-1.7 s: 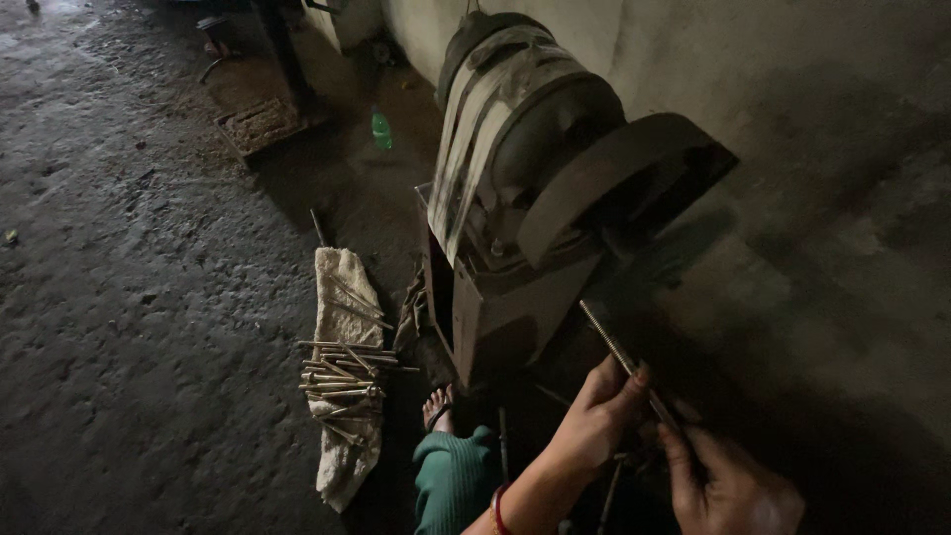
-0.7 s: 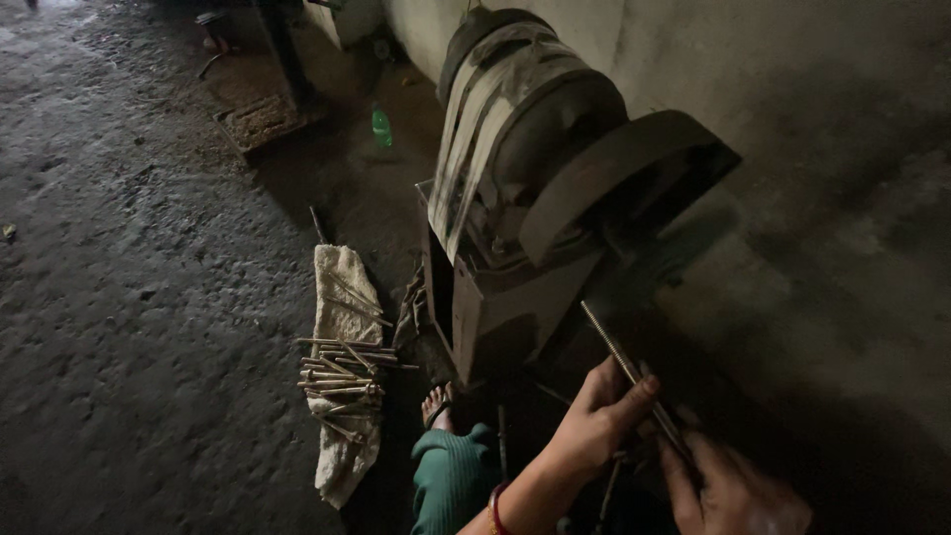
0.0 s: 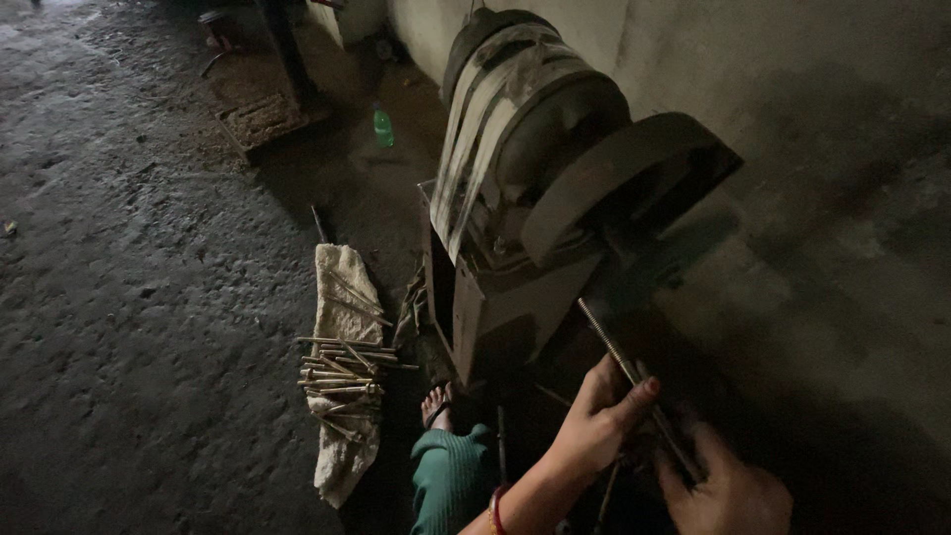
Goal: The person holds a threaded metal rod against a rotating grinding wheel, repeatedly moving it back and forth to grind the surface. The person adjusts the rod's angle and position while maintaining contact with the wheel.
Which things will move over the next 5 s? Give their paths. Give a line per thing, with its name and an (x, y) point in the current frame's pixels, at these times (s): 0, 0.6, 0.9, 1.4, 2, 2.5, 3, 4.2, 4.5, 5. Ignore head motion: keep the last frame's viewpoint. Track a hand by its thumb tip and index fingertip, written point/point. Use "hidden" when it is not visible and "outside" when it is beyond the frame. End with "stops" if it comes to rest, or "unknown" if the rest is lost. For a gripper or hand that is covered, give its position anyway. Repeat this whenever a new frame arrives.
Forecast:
right hand: (659, 456)/(682, 418) (665, 450)/(683, 408) (669, 456)/(689, 425) (664, 449)/(681, 419) (664, 432)/(678, 430) (671, 433)/(688, 435) (661, 430)/(681, 417) (670, 437)/(685, 416) (671, 444)/(689, 414) (668, 431)/(682, 422)

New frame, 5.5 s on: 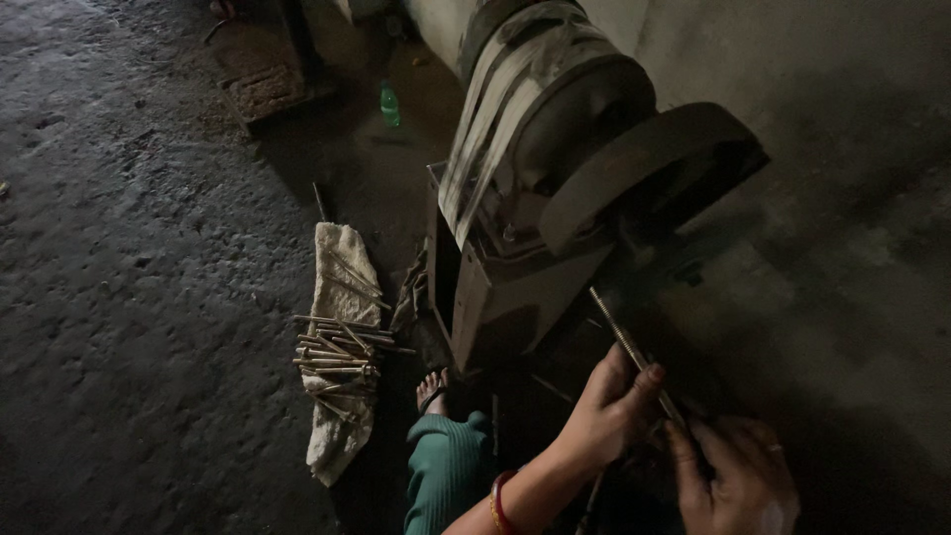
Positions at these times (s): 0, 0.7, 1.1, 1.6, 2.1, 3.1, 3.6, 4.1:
threaded metal rod: (646, 370) (640, 369) (636, 356) stops
right hand: (675, 422)/(691, 421) (680, 428)/(684, 418) (679, 416)/(693, 400) (674, 419)/(688, 396) (674, 413)/(688, 403) (668, 432)/(687, 418) (668, 418)/(679, 397) (669, 415)/(681, 394)

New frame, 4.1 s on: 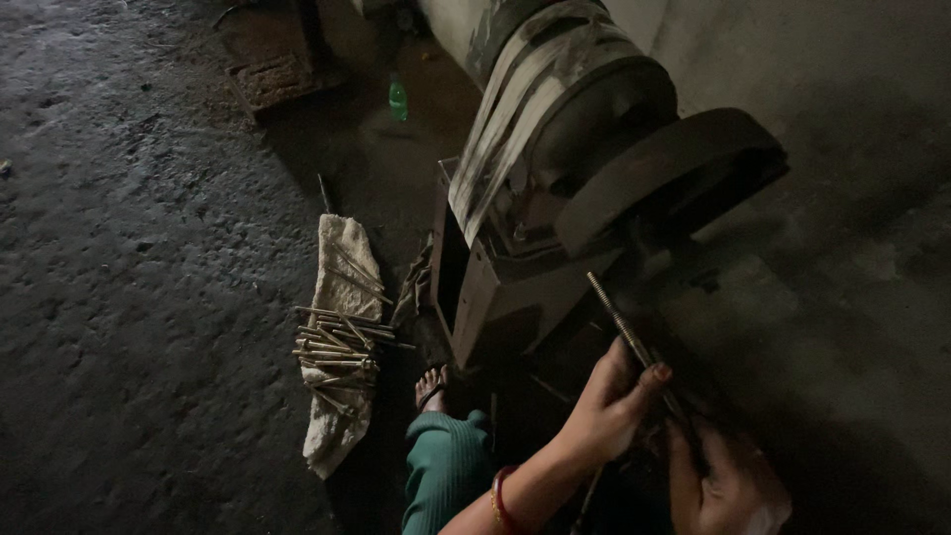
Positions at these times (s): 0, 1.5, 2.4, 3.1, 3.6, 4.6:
right hand: (679, 422)/(690, 401) (671, 426)/(688, 408) (675, 420)/(676, 411) (677, 410)/(676, 423) (685, 414)/(680, 449) (672, 420)/(682, 416)

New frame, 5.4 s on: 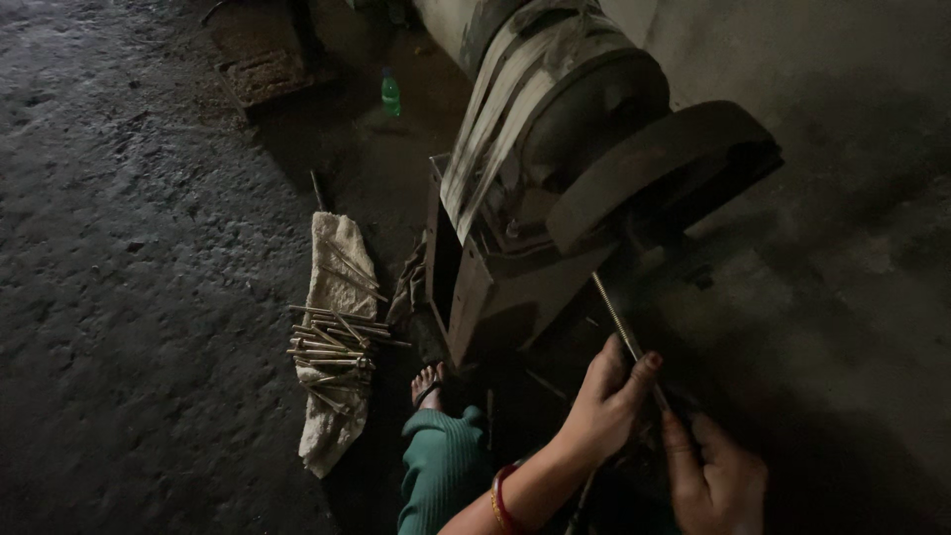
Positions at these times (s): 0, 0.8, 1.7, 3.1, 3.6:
right hand: (674, 413)/(673, 444) (660, 431)/(678, 413) (665, 424)/(667, 443) (664, 439)/(684, 418) (667, 421)/(682, 427)

